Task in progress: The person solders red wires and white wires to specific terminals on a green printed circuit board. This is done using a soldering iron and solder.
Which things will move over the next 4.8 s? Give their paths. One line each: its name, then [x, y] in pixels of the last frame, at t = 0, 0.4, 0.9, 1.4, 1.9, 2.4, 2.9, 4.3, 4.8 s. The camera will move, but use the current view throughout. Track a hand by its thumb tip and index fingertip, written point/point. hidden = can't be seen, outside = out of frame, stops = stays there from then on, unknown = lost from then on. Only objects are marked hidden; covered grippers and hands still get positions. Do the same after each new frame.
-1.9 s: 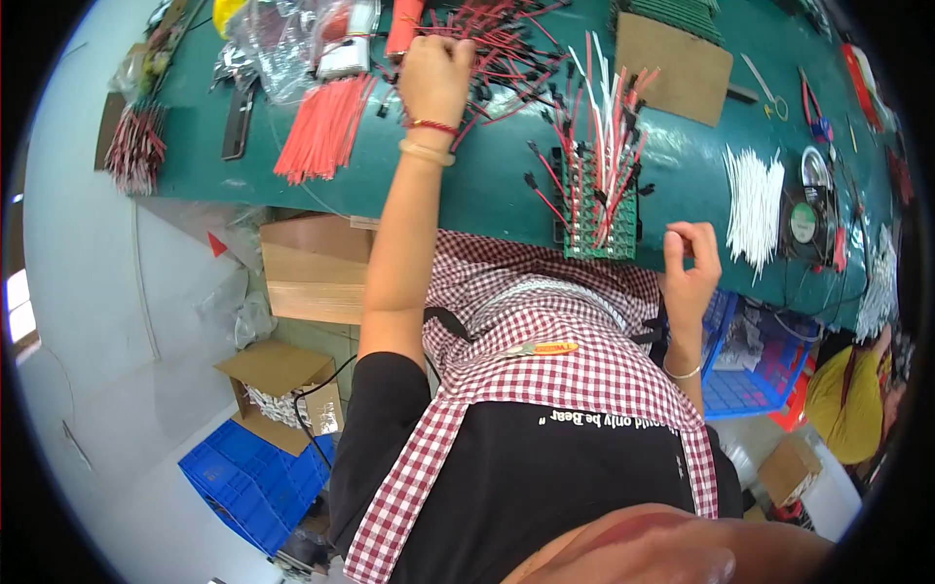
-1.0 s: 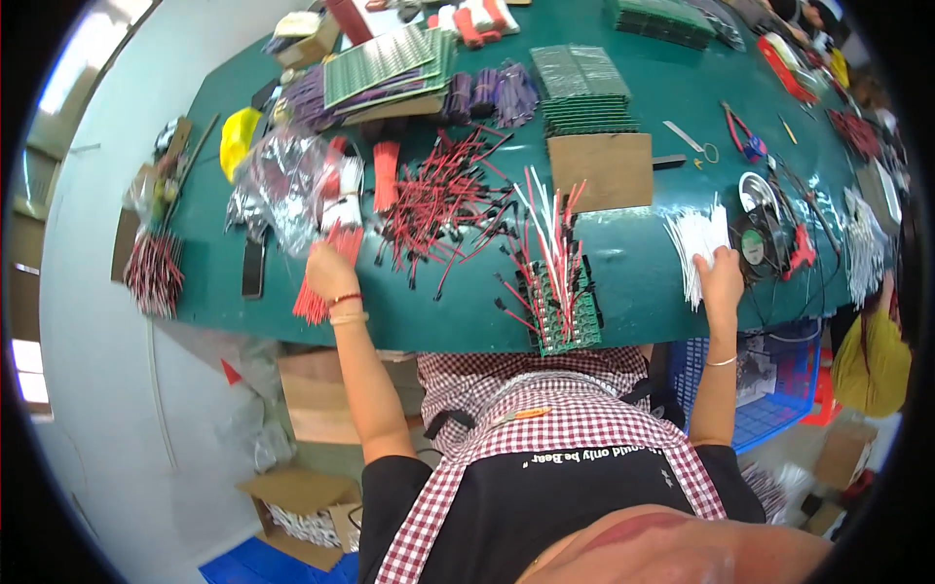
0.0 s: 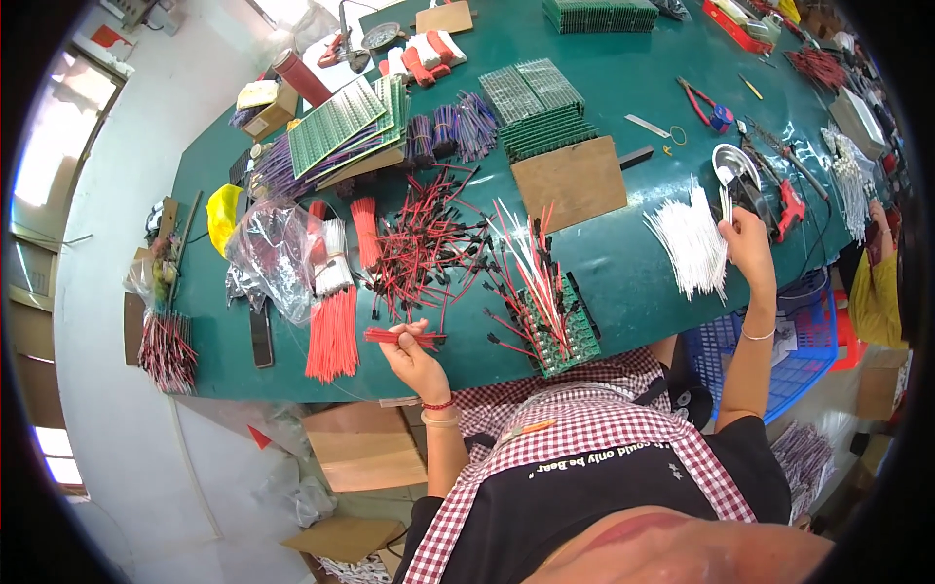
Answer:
bunch of red wires: [403, 337] [430, 351] [452, 346] [449, 357] [604, 290] [557, 266] [549, 246] stops
bunch of white wires: [726, 213] [670, 257] [647, 268] [654, 262] [663, 270] [614, 249] [568, 233] [562, 241] [581, 238]
left hand: [400, 330]/[404, 326] [421, 346]/[428, 337] [452, 337]/[457, 334] [452, 345]/[456, 339] [608, 292]/[610, 284] [558, 269]/[554, 256] [544, 254]/[544, 243] [539, 253]/[536, 242] [538, 254]/[536, 240]
right hand: [723, 225]/[731, 228] [670, 245]/[666, 243] [642, 267]/[645, 262] [647, 259]/[647, 257] [655, 266]/[653, 264] [604, 255]/[599, 254] [561, 241]/[555, 232] [558, 242]/[560, 238] [572, 244]/[576, 249]

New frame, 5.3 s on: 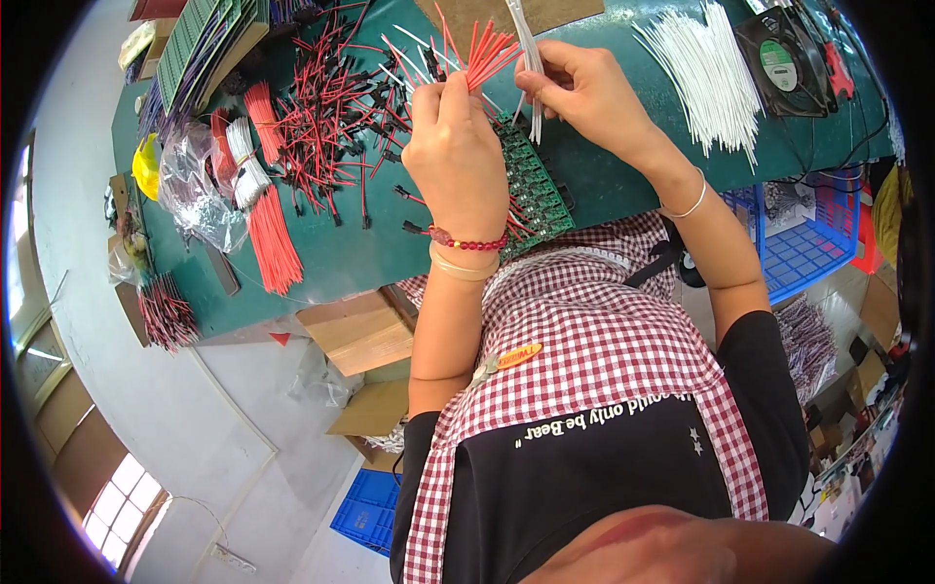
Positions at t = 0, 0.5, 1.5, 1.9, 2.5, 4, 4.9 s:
bunch of red wires: [473, 77] [472, 76] [474, 76] [465, 71] [452, 78] [486, 87] [481, 88]
bunch of white wires: [533, 64] [529, 64] [515, 86] [530, 69] [551, 55] [532, 97] [548, 88]
left hand: [468, 94]/[461, 77] [468, 93]/[463, 76] [472, 89]/[463, 76] [468, 86]/[460, 75] [462, 80]/[459, 63] [480, 104]/[473, 92] [479, 105]/[471, 91]
right hand: [516, 77]/[523, 77] [514, 78]/[522, 75] [506, 100]/[494, 80] [522, 82]/[515, 68] [542, 59]/[546, 66] [515, 96]/[524, 94] [533, 96]/[547, 99]

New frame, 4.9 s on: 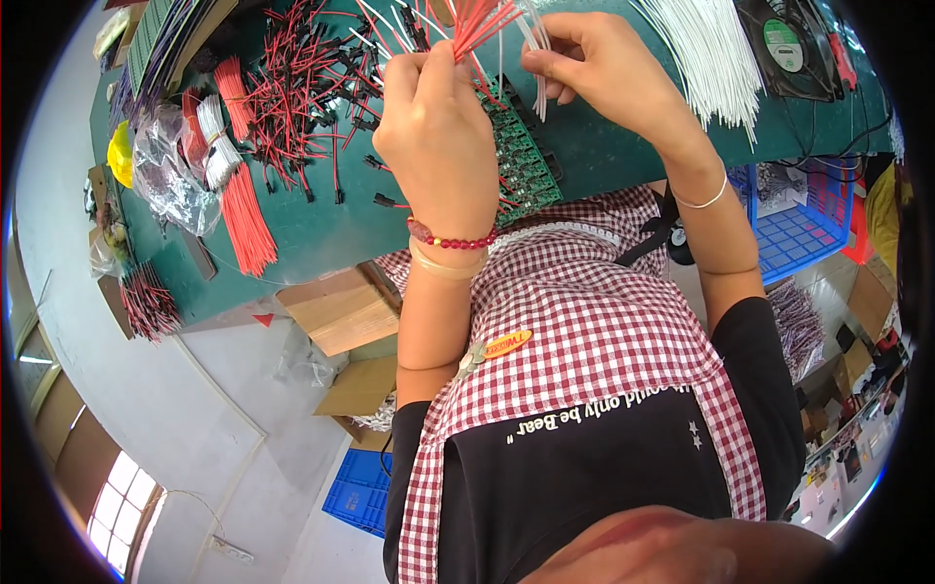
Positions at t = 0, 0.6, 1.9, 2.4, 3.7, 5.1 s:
bunch of red wires: [462, 48] [483, 52] [487, 55] [490, 55] [498, 90] [479, 87]
bunch of white wires: [536, 51] [530, 71] [526, 77] [525, 83] [537, 95] [534, 98]
left hand: [460, 67]/[451, 52] [477, 68]/[471, 61] [478, 72]/[470, 57] [485, 73]/[480, 63] [493, 99]/[483, 76] [478, 94]/[464, 74]
right hand: [520, 59]/[534, 63] [518, 66]/[513, 46] [517, 68]/[512, 51] [515, 76]/[507, 57] [527, 79]/[529, 68] [519, 105]/[511, 84]

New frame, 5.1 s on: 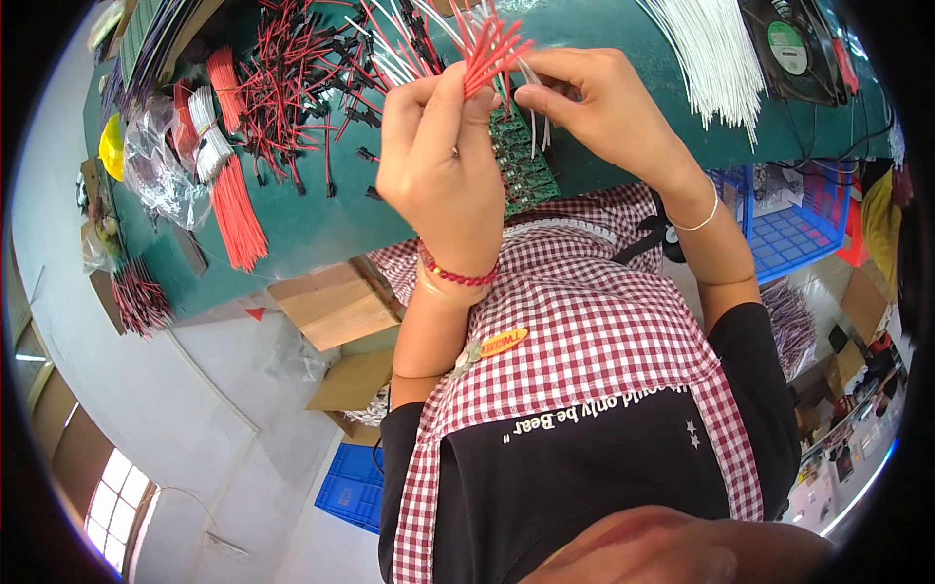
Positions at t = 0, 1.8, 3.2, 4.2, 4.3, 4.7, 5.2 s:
bunch of red wires: [476, 77] [501, 96] [512, 101] [421, 167] [434, 178] [488, 156] [497, 133]
bunch of white wires: [532, 91] [545, 113] [584, 115] [620, 101] [605, 98] [586, 96] [575, 101]
left hand: [476, 84]/[461, 64] [487, 108]/[485, 86] [491, 116]/[497, 94] [442, 169]/[483, 157] [446, 180]/[479, 167] [495, 156]/[485, 128] [496, 137]/[485, 116]
right hand: [517, 97]/[508, 75] [514, 91]/[510, 76] [553, 97]/[561, 93] [604, 110]/[589, 103] [589, 110]/[576, 102] [568, 109]/[562, 100] [562, 113]/[558, 100]

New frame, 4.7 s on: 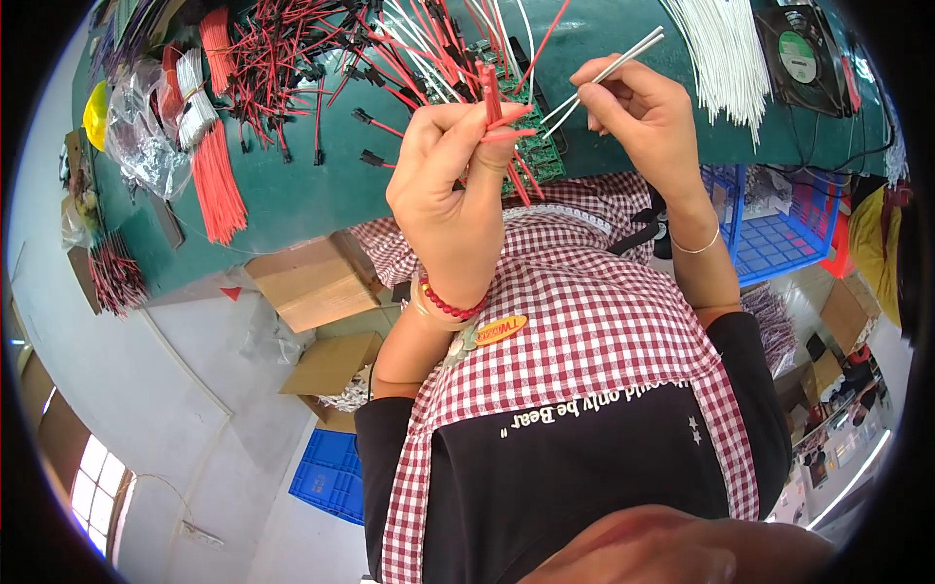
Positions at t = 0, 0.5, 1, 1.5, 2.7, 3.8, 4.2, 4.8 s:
bunch of red wires: [498, 127] [509, 104] [516, 97] [518, 91] [520, 86] [503, 113] [509, 112] [519, 111]
bunch of white wires: [599, 79] [589, 82] [572, 92] [607, 89] [585, 100] hidden hidden hidden
left hand: [505, 128]/[498, 97] [506, 109]/[499, 85] [500, 109]/[501, 80] [496, 107]/[497, 79] [510, 102]/[508, 73] [515, 114]/[498, 90] [516, 112]/[501, 91] [522, 117]/[513, 95]
right hand: [580, 90]/[574, 81] [575, 92]/[571, 80] [565, 104]/[553, 67] [593, 102]/[587, 82] [575, 106]/[577, 94] [693, 51]/[709, 49] [714, 51]/[726, 56] [708, 52]/[710, 59]

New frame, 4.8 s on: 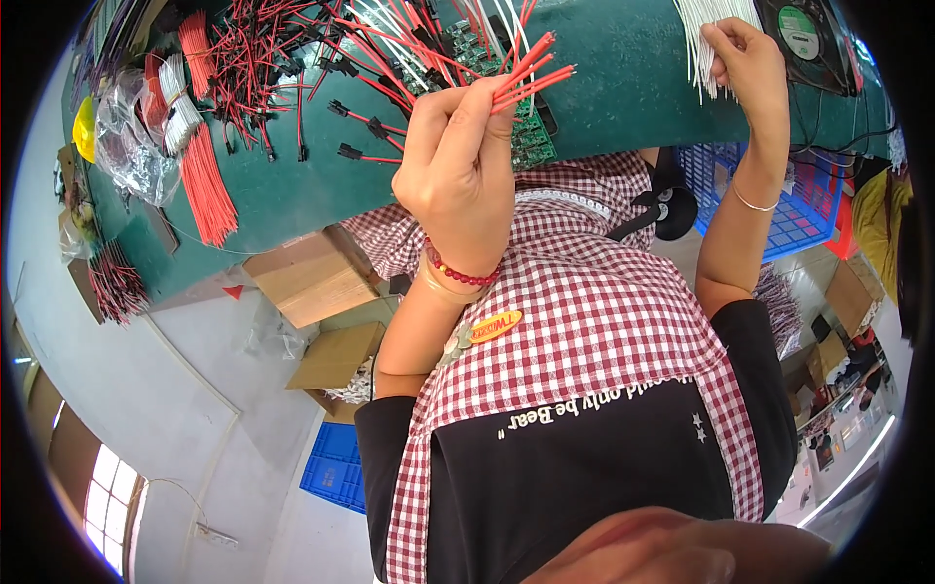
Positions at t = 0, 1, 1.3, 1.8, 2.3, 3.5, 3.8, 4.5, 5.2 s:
bunch of red wires: [503, 93] [504, 88] [506, 86] [492, 79] [470, 86] [487, 155] [497, 144] [509, 129] [483, 145]
few white wires: [719, 53] [613, 97] [609, 99] [591, 109] [551, 82] [596, 120] [590, 121] stops
left hand: [506, 100]/[495, 77] [505, 97]/[494, 74] [505, 96]/[497, 71] [503, 97]/[467, 41] [483, 102]/[420, 41] [488, 144]/[480, 130] [498, 137]/[492, 118] [508, 126]/[506, 103] [508, 151]/[494, 134]
right hand: [704, 27]/[706, 35] [572, 119]/[569, 102] [567, 119]/[567, 104] [562, 119]/[564, 107] [545, 123]/[536, 81] [568, 126]/[573, 114] stops

